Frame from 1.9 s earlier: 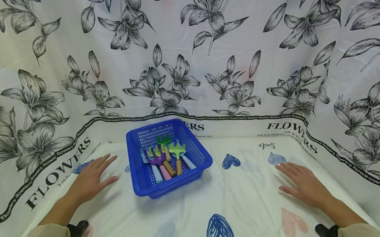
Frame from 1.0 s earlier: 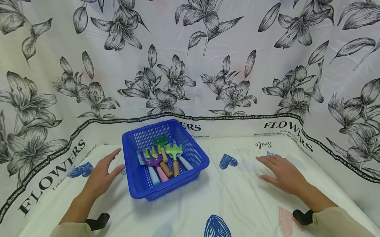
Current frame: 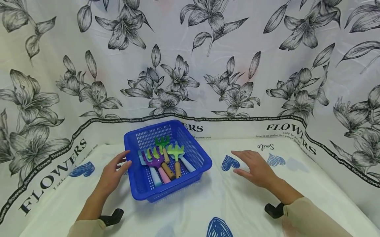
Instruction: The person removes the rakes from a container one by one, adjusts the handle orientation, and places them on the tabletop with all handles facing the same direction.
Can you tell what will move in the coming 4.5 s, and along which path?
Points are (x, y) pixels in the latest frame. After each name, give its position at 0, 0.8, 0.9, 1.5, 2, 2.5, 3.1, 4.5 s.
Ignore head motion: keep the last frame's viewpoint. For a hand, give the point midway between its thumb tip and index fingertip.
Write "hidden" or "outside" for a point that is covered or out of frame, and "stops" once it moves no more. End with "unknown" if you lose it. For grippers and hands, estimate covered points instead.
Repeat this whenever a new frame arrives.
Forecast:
right hand: (229, 163) (205, 158) (203, 158) (189, 153) (177, 150) (169, 151) (165, 164) (164, 166)

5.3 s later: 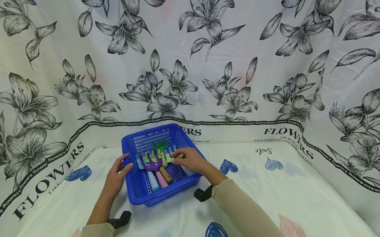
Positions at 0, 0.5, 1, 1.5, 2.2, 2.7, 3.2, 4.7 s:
light green rake with wooden handle: (176, 158) (177, 156) (174, 152) (184, 139) (200, 137) (208, 145) (211, 152) (208, 154)
right hand: (167, 160) (171, 156) (176, 148) (186, 141) (203, 139) (210, 145) (211, 156) (208, 162)

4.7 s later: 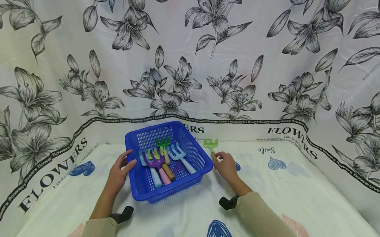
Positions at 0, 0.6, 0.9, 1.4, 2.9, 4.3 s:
right hand: (211, 160) (207, 144) (202, 141) (192, 142) (170, 161) (169, 172)

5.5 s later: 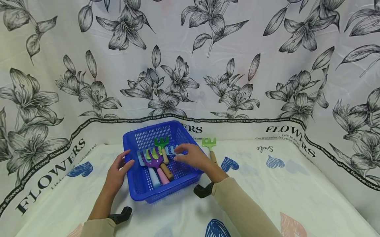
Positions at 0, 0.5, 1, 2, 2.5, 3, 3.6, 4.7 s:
light blue rake: (179, 155) (179, 152) (180, 142) (199, 133) (214, 140) (224, 147) (230, 151) (227, 152)
right hand: (170, 156) (172, 151) (178, 144) (199, 137) (213, 143) (223, 150) (232, 153) (229, 164)

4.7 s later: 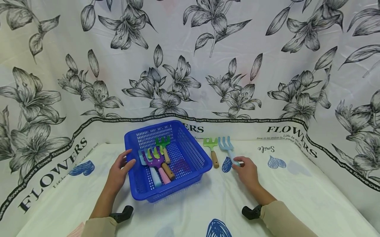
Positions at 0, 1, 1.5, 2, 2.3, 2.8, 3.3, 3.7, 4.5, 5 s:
right hand: (230, 164) (229, 167) (225, 160) (216, 151) (210, 146) (198, 142) (187, 136) (180, 142) (167, 155) (162, 162)

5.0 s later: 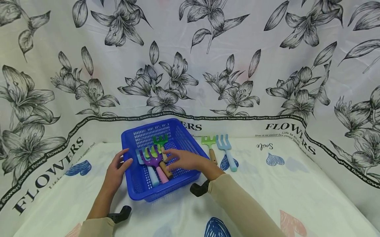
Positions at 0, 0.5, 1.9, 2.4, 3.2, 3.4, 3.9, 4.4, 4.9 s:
light green rake with wooden handle: (161, 162) (161, 163) (161, 162) (161, 162) (163, 159) (163, 159) (164, 158) (165, 155) (165, 154)
right hand: (159, 161) (159, 168) (160, 174) (158, 176) (161, 169) (160, 171) (162, 167) (166, 156) (166, 152)

